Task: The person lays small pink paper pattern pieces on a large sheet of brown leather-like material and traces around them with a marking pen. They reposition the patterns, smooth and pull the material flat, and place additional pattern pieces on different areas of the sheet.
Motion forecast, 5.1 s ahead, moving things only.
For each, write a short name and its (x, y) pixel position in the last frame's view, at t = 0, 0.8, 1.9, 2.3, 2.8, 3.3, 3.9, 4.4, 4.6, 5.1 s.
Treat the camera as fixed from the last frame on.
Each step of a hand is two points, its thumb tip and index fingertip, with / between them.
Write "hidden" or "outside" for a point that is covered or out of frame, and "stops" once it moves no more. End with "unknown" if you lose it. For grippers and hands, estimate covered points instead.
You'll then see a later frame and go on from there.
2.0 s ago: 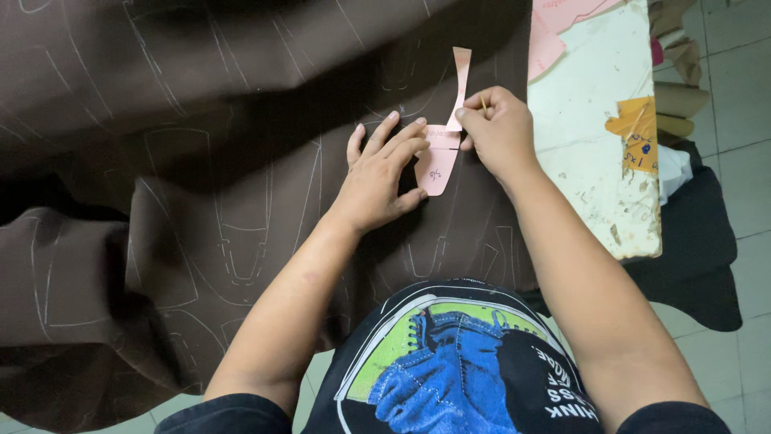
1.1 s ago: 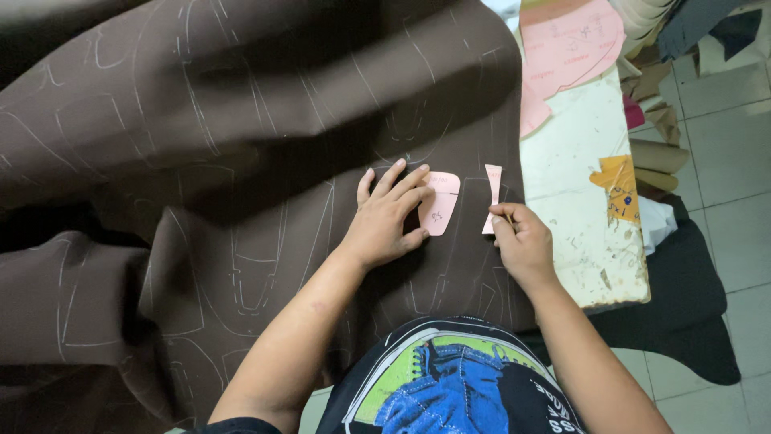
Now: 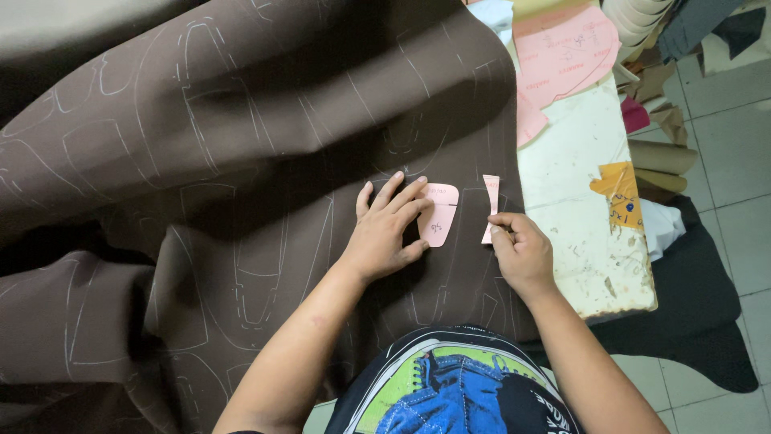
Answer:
rounded pink paper pattern with notch: (438, 215) (431, 225) outside (429, 10) (429, 12) (430, 13) (431, 13) (427, 11) (420, 12) (408, 21)
thin yellow marking pen: (508, 230) hidden outside (474, 10) (469, 15) (465, 23) (476, 34) (474, 38) (472, 40) (468, 45)
left hand: (424, 248)/(428, 205) (415, 234)/(426, 197) (418, 81)/(396, 10) (422, 80)/(406, 25) (421, 79)/(408, 39) (422, 77)/(412, 37) (421, 78)/(412, 38) (419, 80)/(411, 42) (415, 83)/(407, 45) (409, 85)/(401, 51)
right hand: (496, 229)/(494, 220) (449, 236)/(454, 202) outside/(452, 0) (446, 10)/(453, 25) (443, 13)/(453, 26) (440, 17)/(453, 18) (449, 41)/(463, 29) (450, 39)/(453, 21) (440, 47)/(443, 33) (431, 61)/(433, 49)

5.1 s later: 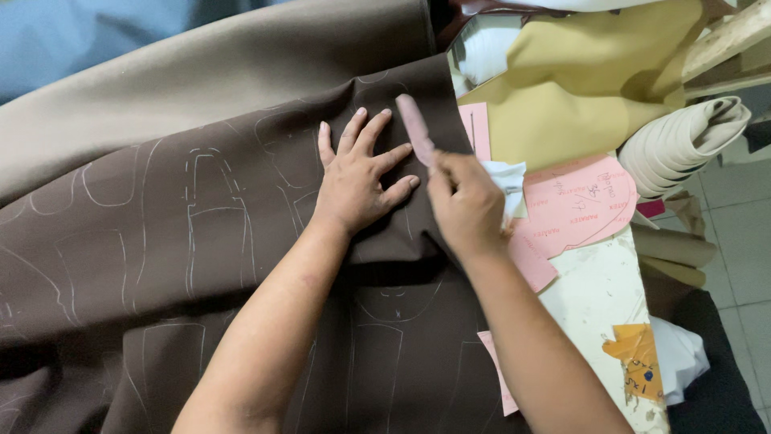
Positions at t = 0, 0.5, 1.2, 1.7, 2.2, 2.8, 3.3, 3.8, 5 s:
rounded pink paper pattern with notch: (416, 129) (439, 124) stops
thin yellow marking pen: (477, 148) (473, 151) (478, 150) (476, 150) (500, 135) (502, 135) (493, 145) (491, 147) (475, 149)
right hand: (437, 167)/(440, 157) (458, 150)/(465, 135) (464, 150)/(465, 128) (460, 151)/(464, 126) (480, 147)/(467, 129) (472, 150)/(466, 134) (463, 150)/(465, 128) (465, 149)/(465, 128) (464, 149)/(459, 130)

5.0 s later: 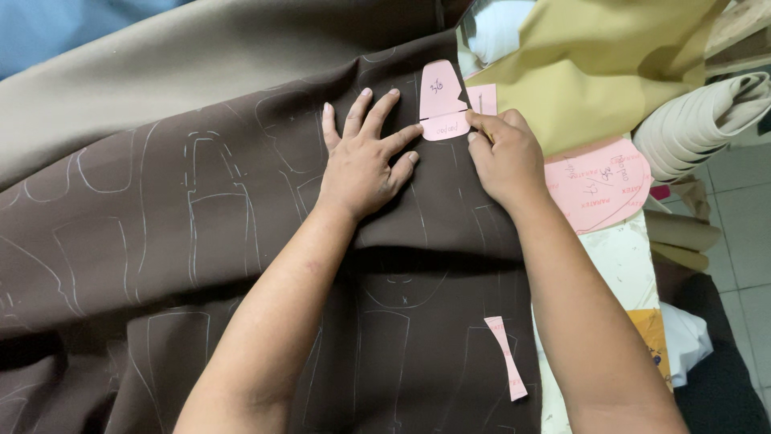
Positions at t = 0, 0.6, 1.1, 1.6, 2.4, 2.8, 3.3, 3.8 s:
narrow hourglass-shaped pink paper pattern: (507, 357) (507, 357) (507, 357) (502, 333) (428, 334) (425, 340) stops
thin yellow marking pen: (481, 133) (484, 133) (513, 163) (490, 232) (459, 323) (449, 332) (432, 349) hidden
left hand: (417, 156)/(421, 128) (419, 155)/(422, 127) (424, 145)/(426, 112) unknown
right hand: (469, 133)/(465, 113) (470, 131)/(465, 110) (497, 172)/(506, 141) (502, 347)/(519, 329) (429, 322)/(436, 314) (428, 331)/(435, 304) (419, 349)/(423, 308) (423, 356)/(430, 312)

